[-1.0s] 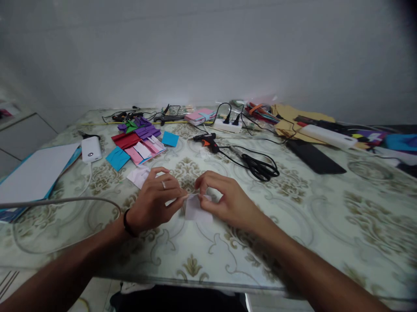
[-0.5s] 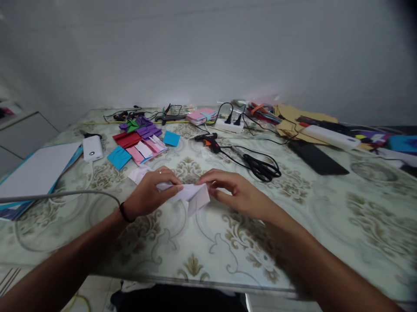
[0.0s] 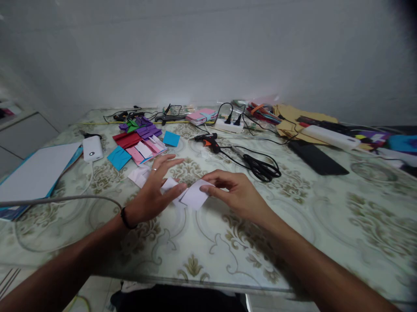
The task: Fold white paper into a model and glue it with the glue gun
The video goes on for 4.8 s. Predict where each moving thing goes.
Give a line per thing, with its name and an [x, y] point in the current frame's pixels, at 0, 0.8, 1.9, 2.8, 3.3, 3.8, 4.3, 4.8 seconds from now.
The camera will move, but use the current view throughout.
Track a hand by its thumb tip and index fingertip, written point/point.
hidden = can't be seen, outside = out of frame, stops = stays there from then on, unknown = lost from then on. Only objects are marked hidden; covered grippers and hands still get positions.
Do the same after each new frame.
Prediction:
white folded paper model: [188, 194] [191, 196] [193, 215] [189, 229] [192, 224] [192, 226] [190, 213] [188, 200]
left hand: [184, 186]/[185, 162] [188, 191]/[185, 185] [193, 202]/[192, 208] [194, 211]/[181, 218] [194, 209]/[177, 213] [196, 219]/[181, 223] [193, 203]/[192, 211] [189, 197]/[181, 206]
right hand: [200, 187]/[198, 183] [194, 195]/[198, 200] [196, 194]/[199, 199] [191, 204]/[198, 209] [187, 204]/[195, 205] [190, 200]/[196, 206] [189, 199]/[198, 204] [189, 197]/[199, 201]

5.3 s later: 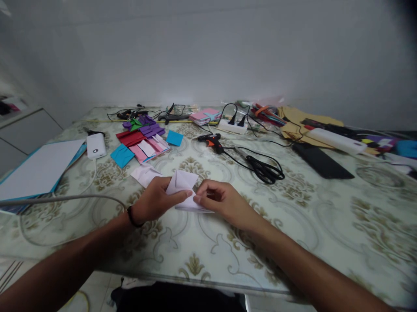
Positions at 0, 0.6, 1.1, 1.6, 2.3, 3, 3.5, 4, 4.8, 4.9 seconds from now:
white folded paper model: [186, 191] [182, 181] [186, 182] [190, 182] [188, 185] [190, 185] [192, 181] [196, 184] [199, 182] [198, 182]
left hand: [191, 192]/[180, 200] [177, 169]/[182, 185] [185, 176]/[195, 187] [189, 179]/[192, 187] [186, 183]/[188, 177] [185, 177]/[187, 187] [189, 191]/[195, 178] [191, 193]/[194, 185] [189, 185]/[194, 181] [187, 185]/[193, 181]
right hand: [191, 200]/[198, 202] [199, 193]/[200, 176] [193, 198]/[189, 177] [206, 184]/[195, 169] [211, 188]/[193, 182] [205, 191]/[194, 188] [204, 191]/[197, 195] [200, 196]/[198, 195] [203, 186]/[197, 185] [202, 186]/[197, 185]

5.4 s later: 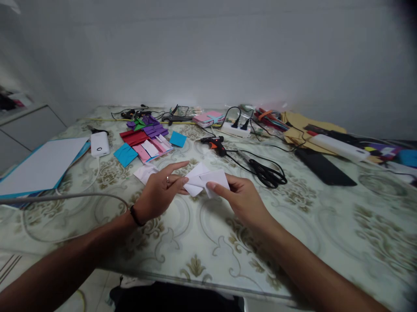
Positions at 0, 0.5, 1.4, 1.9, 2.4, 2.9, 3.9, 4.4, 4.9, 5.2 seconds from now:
white folded paper model: [205, 181] [200, 186] [194, 187] [194, 193] [195, 193] [196, 196] [193, 191] [196, 192] stops
left hand: [191, 179]/[189, 163] [194, 195]/[191, 186] [188, 186]/[189, 186] [191, 197]/[190, 198] [193, 194]/[195, 199] [197, 203]/[188, 206] [195, 198]/[182, 202] [196, 202]/[188, 206] [198, 202]/[203, 203] [199, 195]/[199, 203]
right hand: [207, 184]/[203, 184] [204, 192]/[201, 193] [211, 187]/[209, 188] [210, 194]/[216, 195] [203, 193]/[200, 191] [209, 192]/[211, 193] [225, 180]/[219, 179] [218, 187]/[225, 196] [206, 191]/[213, 205] [202, 194]/[205, 205]

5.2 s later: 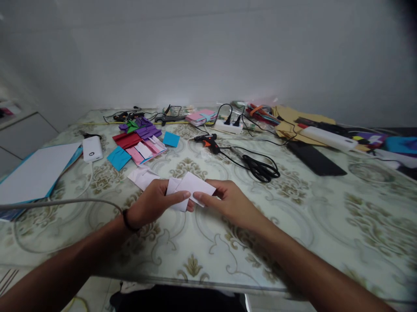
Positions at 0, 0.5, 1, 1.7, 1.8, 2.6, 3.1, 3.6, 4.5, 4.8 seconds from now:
white folded paper model: [189, 190] [186, 187] [190, 188] [190, 178] [188, 180] [185, 195] [187, 202] [189, 202] [188, 207] [189, 207]
left hand: [192, 194]/[192, 203] [189, 191]/[189, 197] [192, 191]/[190, 180] [183, 178]/[180, 177] [187, 183]/[183, 176] [187, 191]/[189, 191] [186, 195]/[186, 201] [187, 198]/[188, 205] [189, 198]/[190, 202] [190, 199]/[189, 206]
right hand: [194, 194]/[198, 204] [203, 184]/[209, 193] [198, 185]/[205, 196] [208, 179]/[197, 175] [207, 177]/[198, 173] [198, 181]/[208, 191] [191, 196]/[190, 196] [195, 198]/[194, 199] stops

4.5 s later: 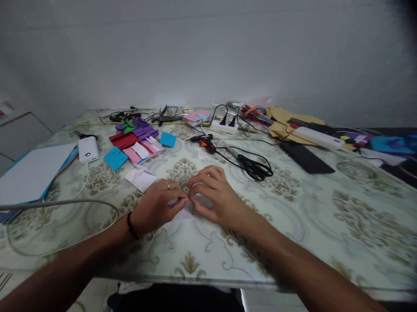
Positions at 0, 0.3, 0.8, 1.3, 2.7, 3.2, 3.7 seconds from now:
white folded paper model: [185, 206] [185, 206] [184, 195] [185, 200] [191, 190] [181, 199] [181, 209]
left hand: [186, 197]/[187, 201] [186, 198]/[186, 205] [181, 194]/[181, 200] [184, 193]/[185, 196] [174, 178]/[175, 183] [181, 194]/[181, 199] [186, 197]/[186, 200]
right hand: [192, 197]/[191, 199] [191, 197]/[190, 199] [207, 185]/[207, 188] [197, 190]/[198, 193] [206, 180]/[206, 184] [194, 193]/[193, 196] [191, 197]/[190, 199]

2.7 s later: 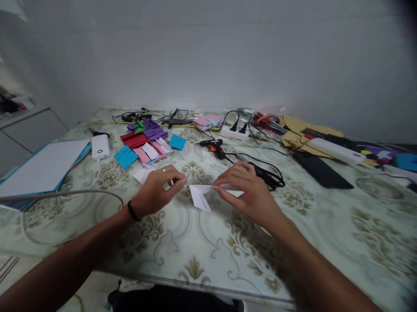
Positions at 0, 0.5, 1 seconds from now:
white folded paper model: [201, 193] [190, 202] [189, 212]
left hand: [184, 180]/[185, 185] [190, 197]/[190, 201] [195, 200]/[194, 203]
right hand: [216, 185]/[217, 189] [203, 197]/[202, 199] [200, 200]/[199, 203]

